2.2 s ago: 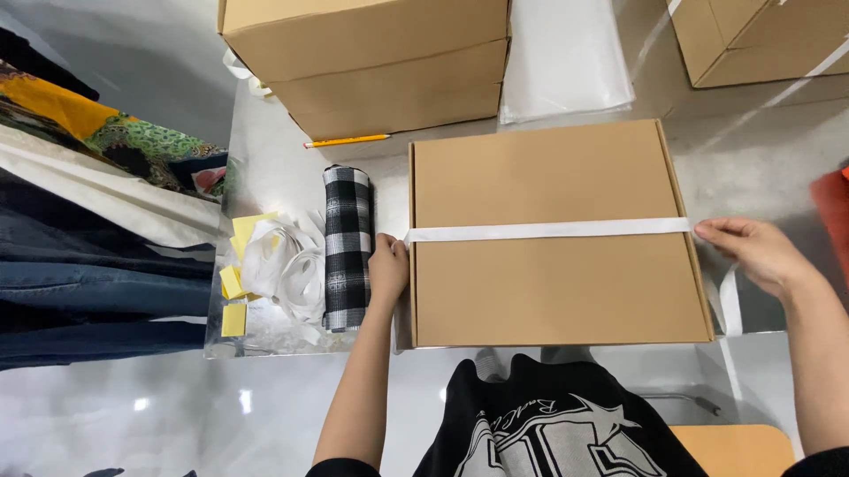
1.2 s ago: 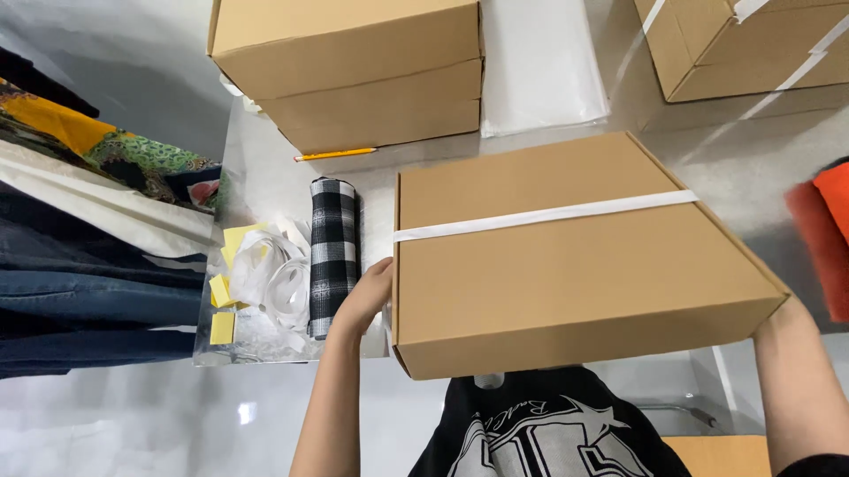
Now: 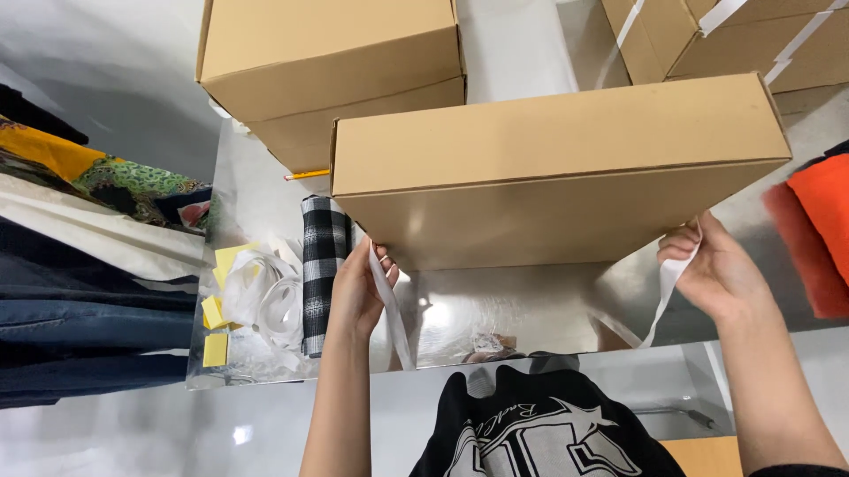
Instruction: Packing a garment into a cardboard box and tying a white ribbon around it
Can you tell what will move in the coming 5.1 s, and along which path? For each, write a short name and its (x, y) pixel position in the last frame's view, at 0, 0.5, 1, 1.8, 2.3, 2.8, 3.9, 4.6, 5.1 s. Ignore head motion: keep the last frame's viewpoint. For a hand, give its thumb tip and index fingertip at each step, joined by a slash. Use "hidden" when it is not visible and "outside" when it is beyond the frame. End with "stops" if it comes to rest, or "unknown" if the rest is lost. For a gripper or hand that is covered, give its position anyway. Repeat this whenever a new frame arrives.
long white ribbon: (670, 276) (574, 265) (502, 282) (512, 288) (510, 292) (508, 284) (499, 261) (510, 248) (499, 253)
left hand: (368, 237)/(377, 243) (424, 275)/(426, 261) (496, 285)/(498, 288) (516, 317)/(519, 269) (510, 305)/(516, 266) (497, 275)/(504, 267) (428, 249)/(439, 257) outside (544, 208)/(488, 228)
right hand: (696, 205)/(699, 225) (564, 268)/(556, 267) (509, 280)/(510, 281) (509, 277)/(512, 281) (525, 277)/(526, 285) (557, 307)/(554, 305) (520, 254)/(527, 265) (508, 257)/(536, 269) (510, 255)/(521, 265)

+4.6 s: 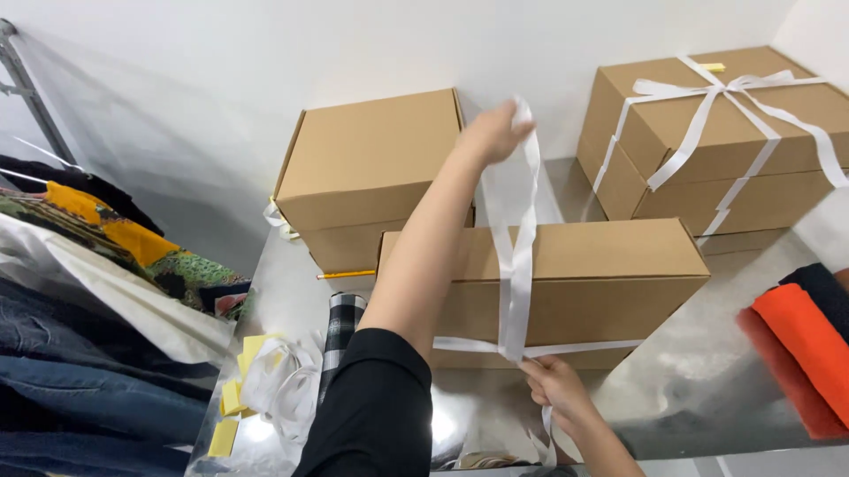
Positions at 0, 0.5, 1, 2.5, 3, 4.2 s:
flat brown cardboard box: (541, 289) (541, 289) (541, 289) (541, 289) (541, 289) (545, 272)
long white ribbon: (515, 347) (504, 347) (536, 286) (503, 348) (513, 339) (518, 327)
left hand: (532, 117)/(513, 127) (537, 302)/(496, 316) (536, 319)/(519, 329) (500, 353)/(500, 335) (533, 283)/(515, 287) (527, 232)/(499, 234)
right hand: (513, 358)/(539, 371) (515, 357)/(525, 366) (519, 357)/(529, 369) (514, 354)/(522, 365) (518, 345)/(519, 358) (510, 347)/(501, 353)

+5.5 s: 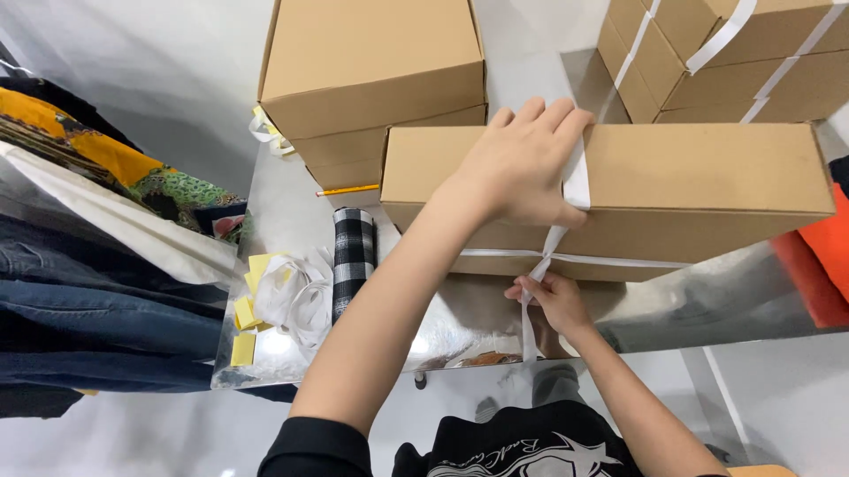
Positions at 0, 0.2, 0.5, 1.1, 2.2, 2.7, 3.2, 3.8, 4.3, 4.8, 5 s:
flat brown cardboard box: (597, 199) (608, 188) (597, 199) (577, 288) (577, 240) (574, 222) stops
long white ribbon: (548, 254) (561, 253) (542, 261) (480, 252) (558, 202) (581, 199) (577, 203) (578, 200) (572, 200) (561, 208) (559, 204)
left hand: (578, 223)/(583, 128) (590, 212)/(594, 100) (557, 219)/(578, 98) (475, 319)/(535, 212) (561, 302)/(582, 293) (570, 290)/(573, 269) (577, 294)/(583, 280) (573, 290)/(577, 278) (557, 236)/(557, 219) (558, 212)/(552, 204) (556, 213)/(550, 207)
right hand: (523, 277)/(515, 280) (530, 291)/(517, 296) (561, 298)/(571, 300) (651, 153)/(644, 146) (604, 186)/(591, 177) (590, 340)/(586, 347) (550, 407)/(545, 388) (608, 291)/(594, 288) (574, 196)/(575, 181) (549, 172)/(538, 174) (555, 121)/(548, 123)

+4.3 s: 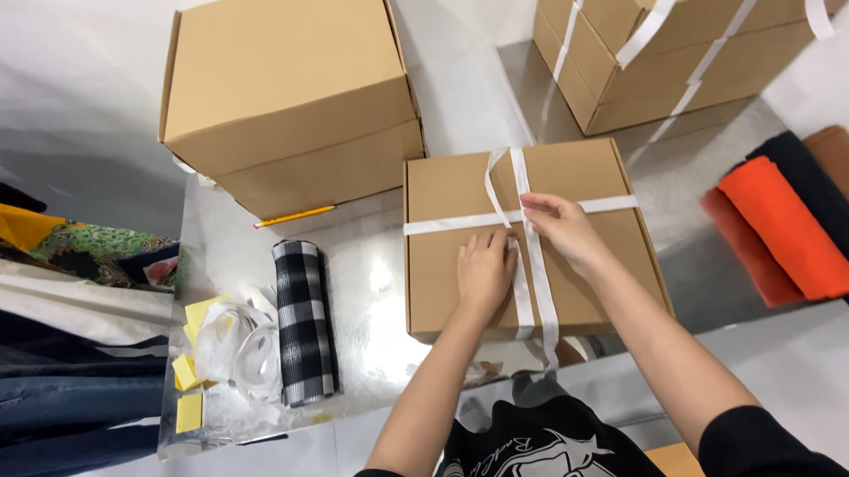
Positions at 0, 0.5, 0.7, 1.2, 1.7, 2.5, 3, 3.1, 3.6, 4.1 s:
long white ribbon: (523, 216) (512, 221) (509, 215) (506, 209) (504, 201) (508, 205) (515, 217) (514, 217) (510, 236) (510, 236)
left hand: (512, 253)/(511, 236) (510, 229)/(503, 222) (508, 230)/(501, 224) (508, 234)/(506, 233) (508, 233)/(505, 232) (509, 233)/(506, 233) (506, 237)/(505, 232) (506, 237)/(506, 229) (431, 237)/(420, 225) (411, 265)/(401, 262)
right hand: (524, 213)/(523, 196) (497, 187)/(486, 189) (498, 130)/(491, 132) (484, 47)/(469, 44) outside outside (603, 138)/(602, 121) (631, 171)/(639, 152) (621, 223)/(633, 196) (626, 227)/(634, 203)

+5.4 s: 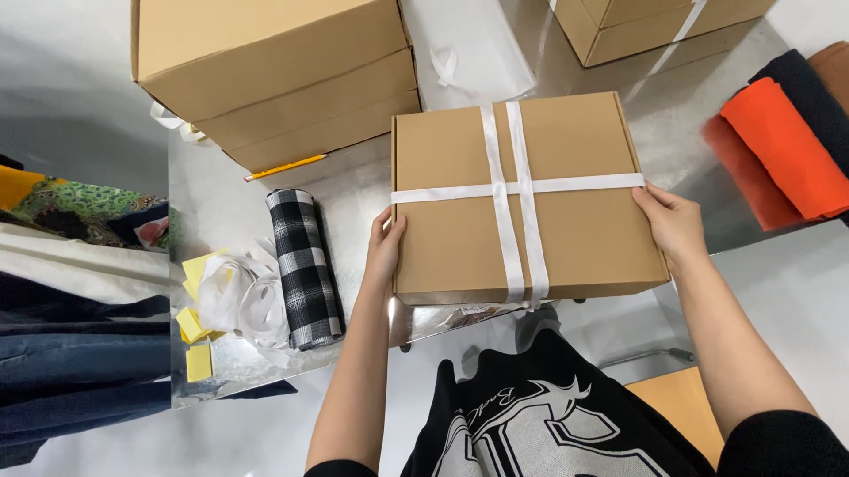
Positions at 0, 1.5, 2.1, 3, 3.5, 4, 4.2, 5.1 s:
left hand: (401, 217)/(396, 209) (527, 291)/(517, 290) (530, 292)/(517, 295) (510, 223)/(508, 225) (497, 209)/(493, 207) stops
right hand: (634, 191)/(634, 183) (521, 102)/(504, 104) (522, 98)/(509, 98) (507, 110)/(494, 108) (516, 106)/(500, 105) (515, 101)/(502, 105) (514, 103)/(501, 105) (532, 265)/(521, 253)

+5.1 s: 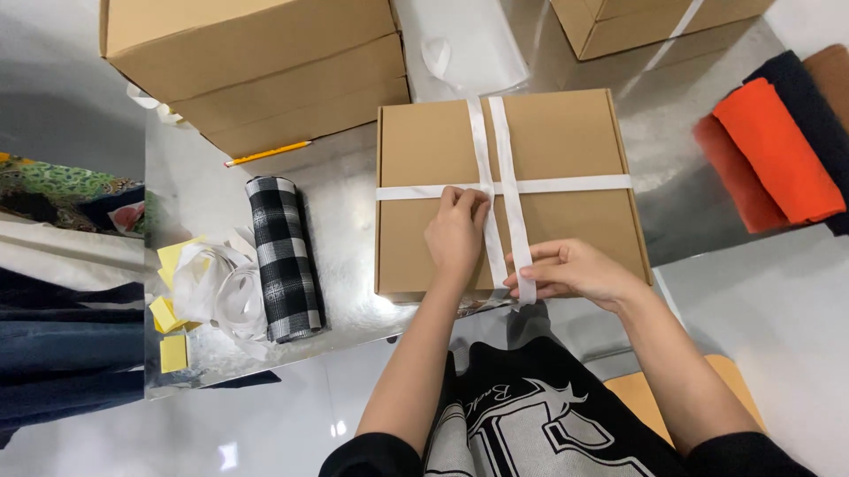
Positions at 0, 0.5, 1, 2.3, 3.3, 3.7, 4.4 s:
long white ribbon: (501, 188) (515, 191) (492, 186) (484, 183) (499, 184) (501, 194) (526, 197)
left hand: (487, 207)/(482, 205) (548, 241)/(532, 252) (496, 110)/(500, 107) (475, 185)/(455, 165) (504, 209)/(501, 209) (517, 238)/(513, 238) (504, 263)/(483, 235)
right hand: (518, 272)/(507, 258) (553, 153)/(560, 114) (513, 233)/(502, 222) (514, 141)/(513, 135) (523, 181)/(515, 159) (527, 251)/(524, 244) (544, 416)/(542, 415)

